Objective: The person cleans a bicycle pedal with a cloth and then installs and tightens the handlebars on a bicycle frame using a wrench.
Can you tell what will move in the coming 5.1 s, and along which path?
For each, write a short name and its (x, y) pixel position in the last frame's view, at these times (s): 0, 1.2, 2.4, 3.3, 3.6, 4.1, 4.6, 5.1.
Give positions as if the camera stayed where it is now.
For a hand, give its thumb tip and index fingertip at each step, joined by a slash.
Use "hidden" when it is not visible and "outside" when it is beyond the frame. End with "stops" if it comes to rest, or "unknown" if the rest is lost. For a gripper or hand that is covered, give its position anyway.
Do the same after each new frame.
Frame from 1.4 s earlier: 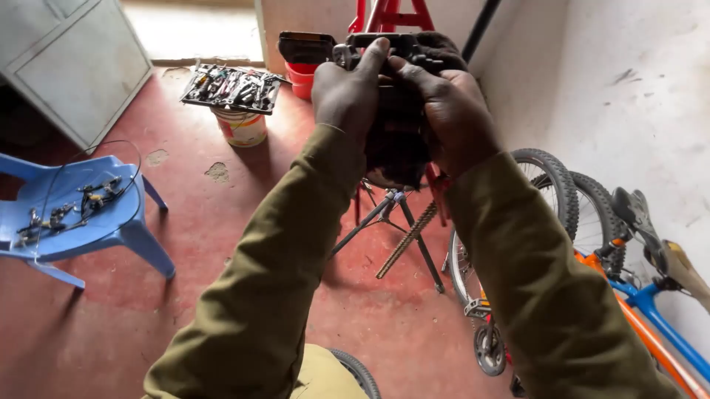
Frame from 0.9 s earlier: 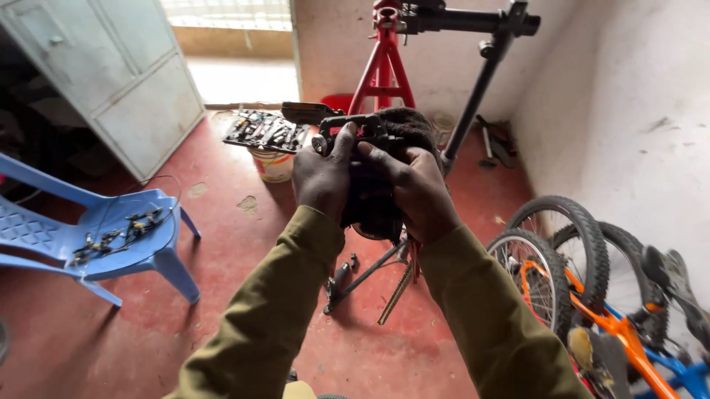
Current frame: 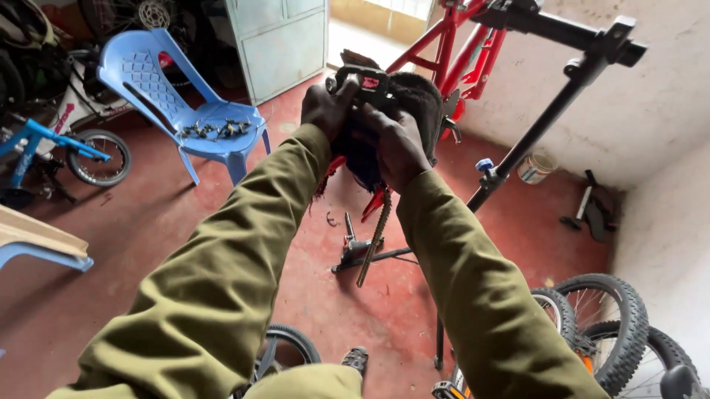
black bicycle pedal: (364, 86) (453, 96) (492, 153) (483, 151) (470, 163) (465, 165) (474, 174) (467, 177)
silver combination wrench: hidden (434, 123) (461, 182) (447, 148) (438, 169) (443, 175) (433, 191) hidden
black crank with chainring: (449, 113) (449, 113) (449, 113) (449, 113) (441, 115) (446, 113) (438, 115) (430, 118)
left hand: (358, 78)/(354, 93) (458, 97)/(441, 123) (459, 146)/(468, 154) (456, 137)/(454, 134) (442, 161)/(436, 161) (445, 164)/(441, 169) (438, 184)/(429, 180) (435, 169)/(431, 173)
right hand: (362, 105)/(353, 102) (483, 131)/(471, 110) (493, 141)/(494, 138) (476, 150)/(471, 149) (467, 158)/(460, 153) (459, 162)/(453, 155) (465, 171)/(457, 165) (458, 177)/(451, 171)

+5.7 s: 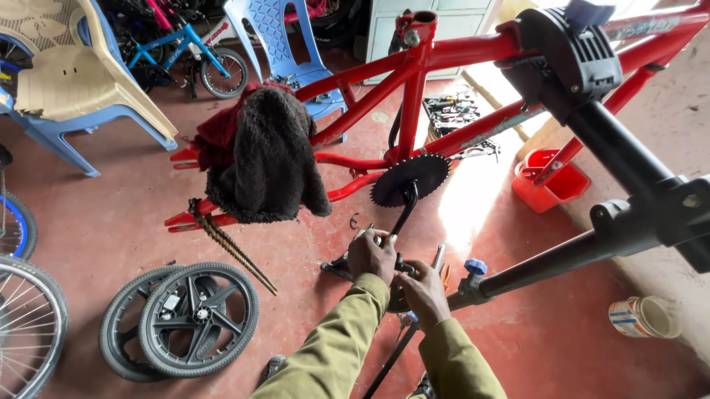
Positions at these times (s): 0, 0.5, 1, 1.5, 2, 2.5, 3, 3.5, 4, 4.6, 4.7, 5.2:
black bicycle pedal: (399, 285) (400, 286) (396, 281) (399, 280) (399, 279) (395, 280) (397, 274) (406, 271) stops
silver combination wrench: hidden hidden (366, 258) (367, 271) (369, 284) (370, 297) (378, 306) (388, 310) (408, 312) (441, 265) (435, 260) (445, 256)
left hand: (394, 236)/(388, 238) (394, 234)/(389, 239) (380, 250)/(378, 247) (393, 237)/(389, 239) (382, 262)/(382, 259) (394, 254)/(391, 257) (400, 250)/(394, 256) (397, 247)/(390, 253) (398, 249)/(395, 255) (397, 245)/(393, 248) (396, 244)/(393, 249) (410, 257)/(395, 250)
right hand: (386, 274)/(392, 263) (390, 275)/(392, 262) (384, 267)/(389, 256) (391, 268)/(396, 259) (394, 265)/(399, 255) (385, 268)/(397, 261) (389, 265)/(402, 254) (416, 265)/(396, 279) (399, 320)/(420, 337) (425, 269)/(424, 274) (427, 267)/(424, 273) (441, 256)/(437, 260)

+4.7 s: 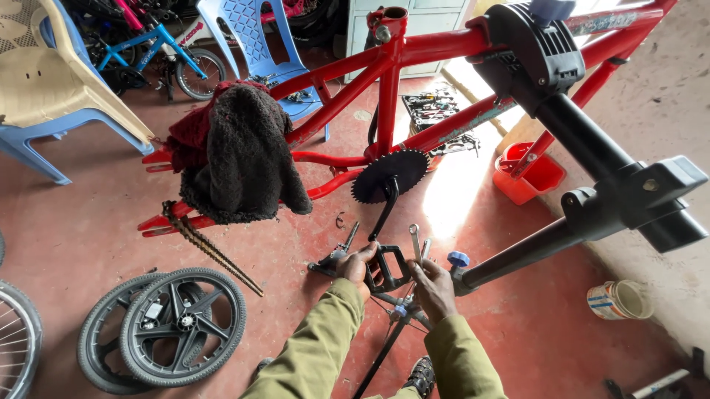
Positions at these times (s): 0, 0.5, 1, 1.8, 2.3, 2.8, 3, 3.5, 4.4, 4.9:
silver combination wrench: (418, 255) (428, 250) (416, 226) (411, 261) (412, 214) (375, 221) (346, 230) (414, 231) (409, 220) (411, 255)
left hand: (379, 241)/(377, 245) (393, 252)/(379, 246) (390, 252)/(377, 246) (391, 253)/(375, 247) (389, 253)/(374, 248) (394, 255)/(379, 245) (390, 260)/(380, 244) (387, 254)/(373, 243) (388, 256)/(376, 246) (360, 228)/(386, 249)
right hand: (410, 261)/(408, 268) (424, 250)/(420, 254) (419, 216)/(413, 221) (419, 245)/(416, 253) (416, 207)/(413, 208) (369, 217)/(365, 223) (344, 235)/(341, 230) (416, 220)/(413, 224) (410, 209)/(405, 216) (388, 251)/(391, 253)

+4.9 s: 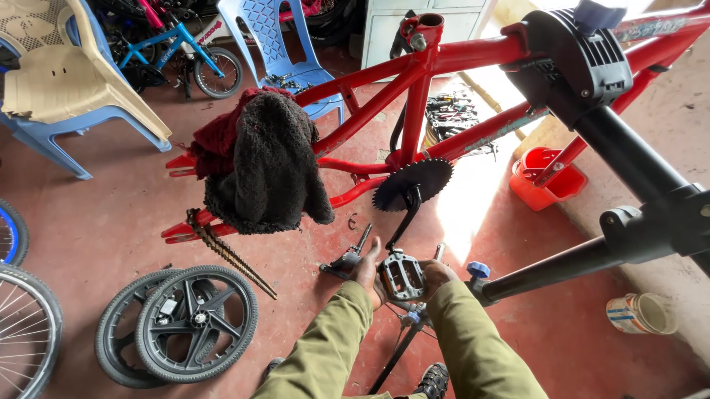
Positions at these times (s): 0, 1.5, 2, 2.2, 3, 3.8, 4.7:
black bicycle pedal: (402, 276) (398, 277) (400, 280) (397, 279) (393, 280) (388, 280) hidden
silver combination wrench: (427, 264) (379, 240) (421, 247) (405, 259) hidden (357, 259) (407, 254)
left hand: (377, 235)/(403, 258) (397, 249)/(388, 249) (401, 260)/(375, 245) (396, 240)/(396, 255) (388, 250)/(381, 265) (370, 255)/(377, 257) (374, 253)/(376, 234)
right hand: (404, 259)/(407, 260) (378, 252)/(388, 235) (427, 237)/(421, 244) (412, 256)/(403, 259) (398, 268)/(389, 275) (380, 274)/(380, 278) (372, 269)/(381, 253)

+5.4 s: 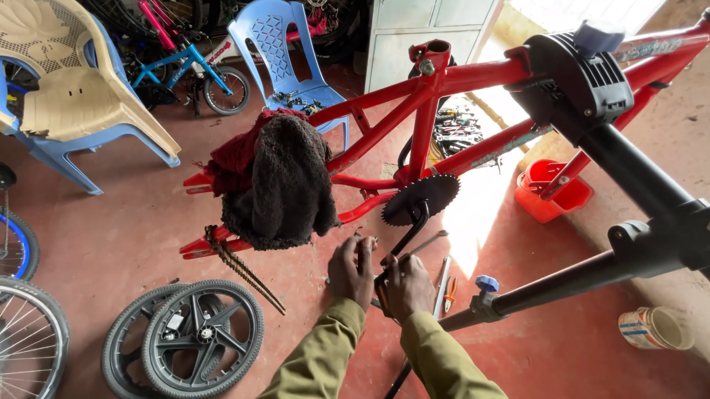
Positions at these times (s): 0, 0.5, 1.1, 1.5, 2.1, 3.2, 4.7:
black bicycle pedal: (385, 293) (392, 293) (368, 292) (362, 290) (351, 278) (365, 274) (353, 288)
silver combination wrench: (416, 247) (420, 260) (357, 268) (334, 266) (293, 263) (399, 234) (330, 225)
left hand: (371, 240)/(374, 242) (378, 263)/(386, 270) (353, 249)/(346, 270) (340, 267)/(340, 267) (278, 261)/(265, 267) (352, 248)/(334, 238) (338, 227)/(313, 218)
right hand: (387, 255)/(397, 271) (387, 257)/(382, 273) (360, 258)/(345, 270) (341, 255)/(340, 263) (341, 269)/(356, 257) (381, 228)/(368, 241) (327, 250)/(332, 231)

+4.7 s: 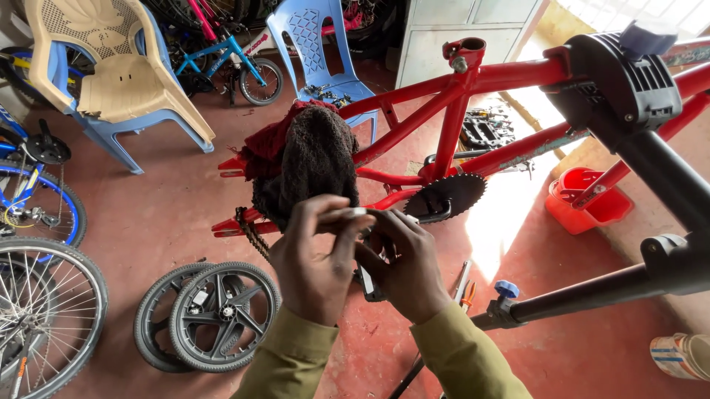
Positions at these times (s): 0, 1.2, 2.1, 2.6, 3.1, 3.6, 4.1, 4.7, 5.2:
silver combination wrench: (357, 214) hidden (350, 215) (429, 232) (390, 247) (324, 250) (324, 221) (423, 214) (396, 243)
left hand: (365, 216)/(342, 206) (364, 263)/(366, 257) (358, 216)/(338, 215) (345, 234)/(347, 240) (362, 253)/(369, 241) (291, 256)/(285, 248) (326, 202)/(321, 197) (338, 237)/(342, 242) (353, 243)/(373, 262)
right hand: (353, 239)/(358, 220) (365, 247)/(362, 256) (368, 234)/(367, 220) (428, 224)/(416, 231) (375, 247)/(374, 253) (425, 230)/(419, 244) (340, 234)/(333, 217) (404, 211)/(398, 225) (385, 253)/(390, 255)

